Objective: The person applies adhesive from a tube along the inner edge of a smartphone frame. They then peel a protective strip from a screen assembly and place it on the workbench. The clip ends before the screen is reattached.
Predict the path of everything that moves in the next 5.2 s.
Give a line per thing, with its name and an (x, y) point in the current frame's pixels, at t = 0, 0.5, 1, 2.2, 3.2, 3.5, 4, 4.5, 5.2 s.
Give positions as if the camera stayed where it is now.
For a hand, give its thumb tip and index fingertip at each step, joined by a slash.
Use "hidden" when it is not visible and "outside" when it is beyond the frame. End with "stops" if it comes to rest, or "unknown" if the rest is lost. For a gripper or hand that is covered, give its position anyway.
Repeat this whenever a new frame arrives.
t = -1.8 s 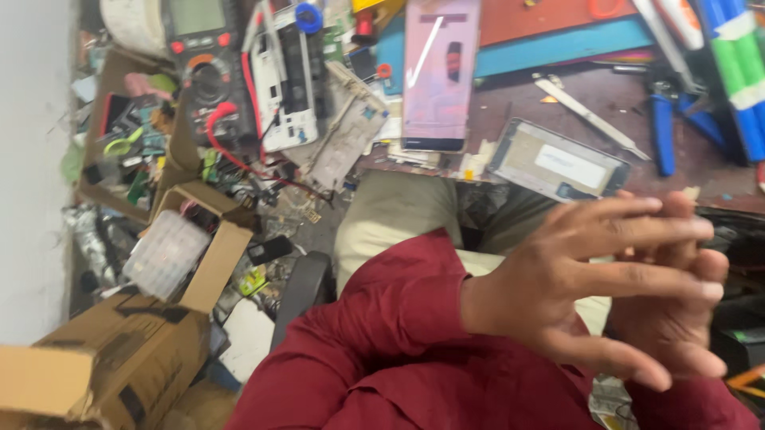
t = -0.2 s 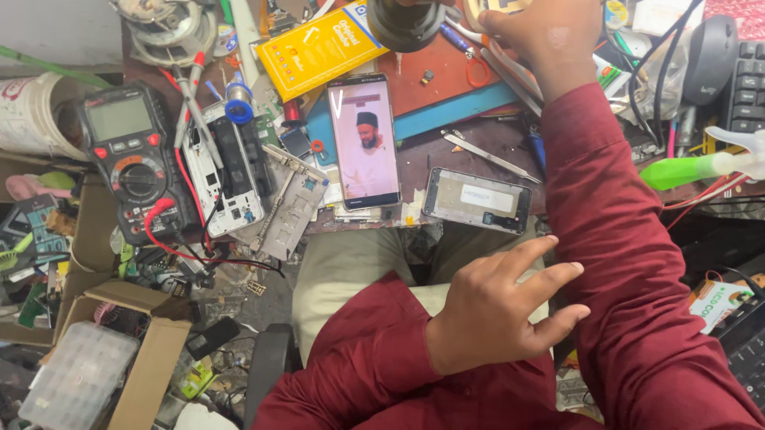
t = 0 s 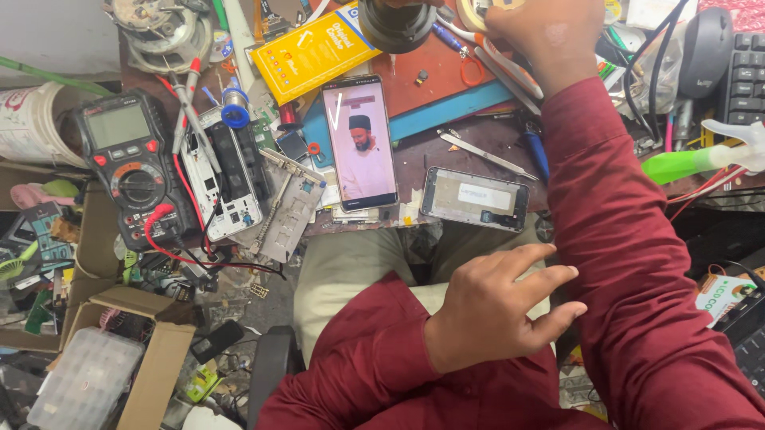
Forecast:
phone screen assembly with gold backing: (493, 7) (525, 82) (520, 237) (548, 264) (499, 256) (495, 257) (439, 235) (461, 236) (541, 267)
clear protective film: hidden hidden hidden (580, 279) (624, 294) (528, 315) (511, 275) hidden hidden
left hand: (582, 308)/(565, 275) (524, 244)/(512, 207) (506, 260)/(508, 185) (547, 306)/(548, 220) (464, 280)/(495, 199) (463, 290)/(484, 203) (411, 269)/(416, 173) (445, 287)/(415, 188) (536, 362)/(550, 295)
right hand: (501, 14)/(509, 33) (538, 158)/(619, 62) (515, 301)/(601, 232) (601, 274)/(600, 271) (612, 229)/(605, 226) (507, 266)/(505, 255) (543, 272)/(526, 265) (518, 76)/(524, 82) (549, 241)/(526, 223)

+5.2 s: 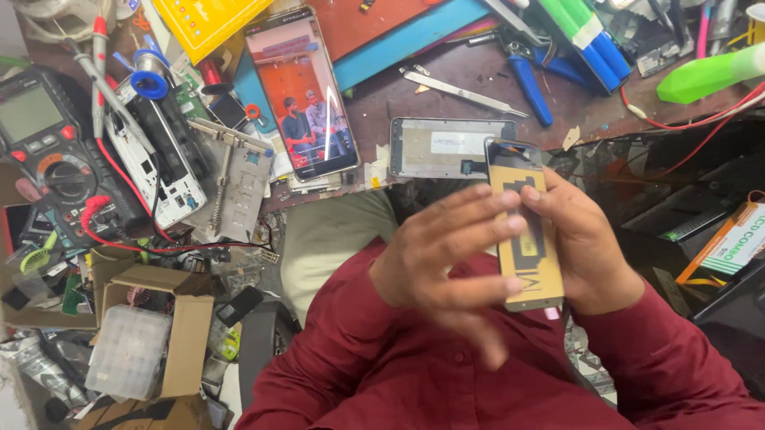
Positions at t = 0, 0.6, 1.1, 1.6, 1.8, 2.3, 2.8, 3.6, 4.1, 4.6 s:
phone screen assembly with gold backing: (524, 225) (494, 265) (484, 260) (481, 258) (486, 250) (505, 222) (513, 221) (509, 219) (489, 258) (485, 257)
thin blue protective strip: hidden hidden hidden hidden hidden hidden (531, 228) (516, 240) (642, 94) hidden
left hand: (502, 346)/(508, 273) (465, 203)/(458, 165) (457, 187)/(466, 200) (474, 200)/(479, 190) (490, 216)/(484, 198) (506, 226)/(500, 205) (507, 233)/(504, 208) (508, 226)/(505, 194) (479, 194)/(483, 176) (472, 192)/(475, 179)
right hand: (531, 194)/(506, 173) (494, 250)/(475, 227) (488, 247)/(474, 214) (518, 209)/(532, 181) (529, 200)/(544, 189) (533, 208)/(544, 204) (531, 218)/(541, 211) (524, 242)/(538, 234) (624, 122)/(619, 129) unknown

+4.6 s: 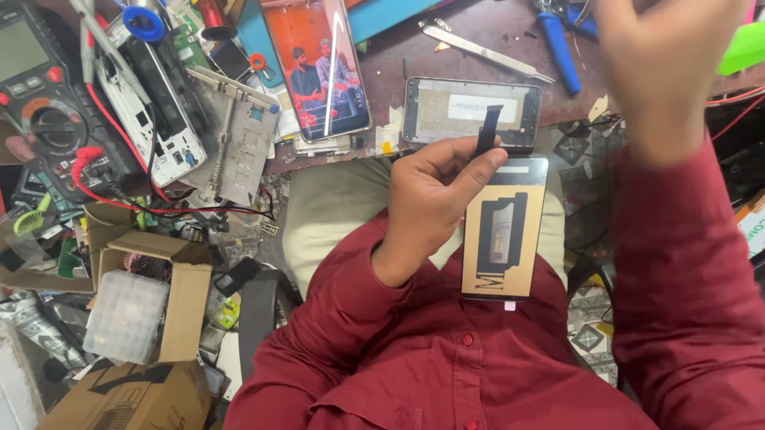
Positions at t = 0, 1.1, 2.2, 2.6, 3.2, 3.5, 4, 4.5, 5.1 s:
phone screen assembly with gold backing: (503, 228) (532, 223) (545, 228) (518, 218) (538, 231) stops
left hand: (494, 158)/(498, 144) (516, 197)/(538, 170) (494, 187)/(543, 124) (471, 212)/(548, 148) (546, 302)/(583, 178) (550, 301)/(581, 179) (548, 311)/(577, 188) (550, 314)/(577, 196) (556, 314)/(584, 211)

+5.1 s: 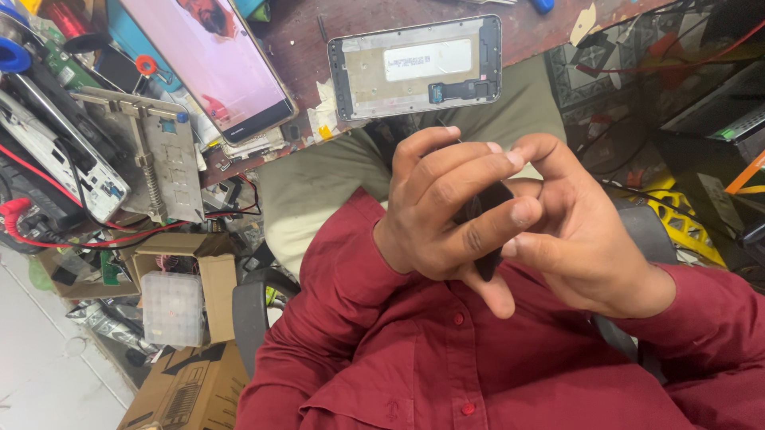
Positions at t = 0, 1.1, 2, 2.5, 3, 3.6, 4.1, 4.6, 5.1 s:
phone screen assembly with gold backing: (488, 225) (471, 200) (466, 190) (456, 191) (439, 175) (529, 120) (522, 113) outside outside
left hand: (515, 322)/(534, 198) (371, 174)/(496, 113) (367, 160)/(492, 91) (343, 142)/(472, 84) (304, 191)/(375, 103) (423, 174)/(388, 89) (488, 166)/(469, 100) (451, 161)/(440, 125) (272, 208)/(287, 161)
right hand: (515, 244)/(515, 164) (451, 249)/(475, 138) (429, 245)/(448, 144) (487, 239)/(530, 119) (472, 217)/(479, 124) (595, 117)/(582, 94) (524, 112)/(513, 86) outside outside

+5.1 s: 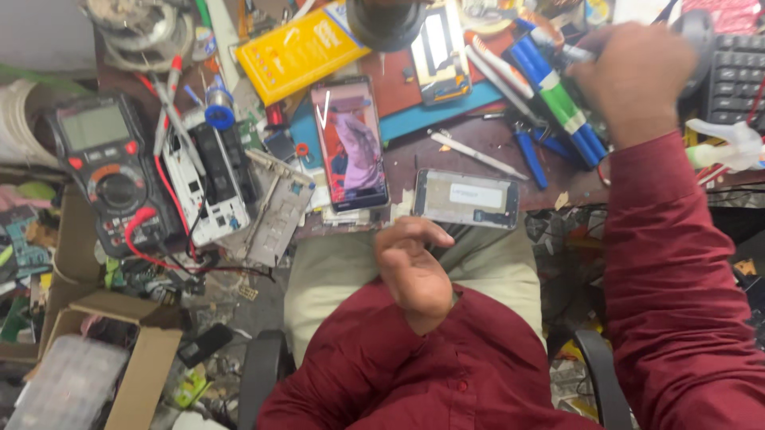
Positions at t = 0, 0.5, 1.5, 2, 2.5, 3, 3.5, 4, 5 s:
white and green adhesive tube: (588, 56) (627, 129) (601, 256) (627, 225) (637, 232) (623, 229) (597, 254) (632, 218) (615, 224)
small orange tube cap: hidden hidden (509, 257) (522, 221) (534, 186) stops
left hand: (397, 254)/(415, 227) (451, 264)/(438, 218) (520, 254)/(515, 248) (465, 224)/(483, 221) (525, 136)/(548, 111) (569, 226)/(586, 211) (546, 225)/(540, 227) (516, 179)/(505, 187) (476, 223)/(482, 249)
right hand: (579, 67)/(597, 45) (655, 216)/(670, 190) (574, 256)/(566, 241) (631, 218)/(616, 213) (646, 223)/(624, 221) (626, 218)/(605, 216) (590, 248)/(584, 239) (635, 219)/(619, 217) (663, 228)/(609, 204)

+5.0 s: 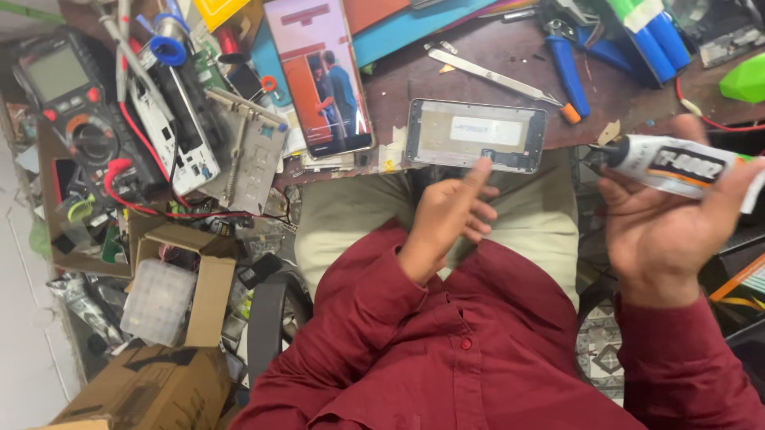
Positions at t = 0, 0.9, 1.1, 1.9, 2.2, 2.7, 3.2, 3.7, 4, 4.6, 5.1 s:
gray smartphone frame with white label: (475, 136) (457, 185) (474, 218) (499, 297) (501, 296) (504, 294) (506, 293) (506, 291) stops
white and green adhesive tube: (679, 166) (685, 177) (702, 189) (674, 333) (662, 330) (661, 333) (649, 338) (652, 339) (641, 340) (630, 339) (646, 331)
left hand: (481, 166)/(492, 197) (430, 188)/(471, 149) (399, 178)/(488, 167) (397, 242)/(536, 220) (410, 250)/(540, 225) unknown
right hand: (758, 173)/(679, 137) (736, 181)/(705, 167) (762, 198)/(735, 181) (693, 338)/(674, 290) (695, 340)/(677, 287) (678, 332)/(654, 274) (695, 360)/(649, 294) (701, 376)/(660, 297) (654, 367)/(631, 292) (645, 362)/(627, 289) (668, 351)/(652, 288)

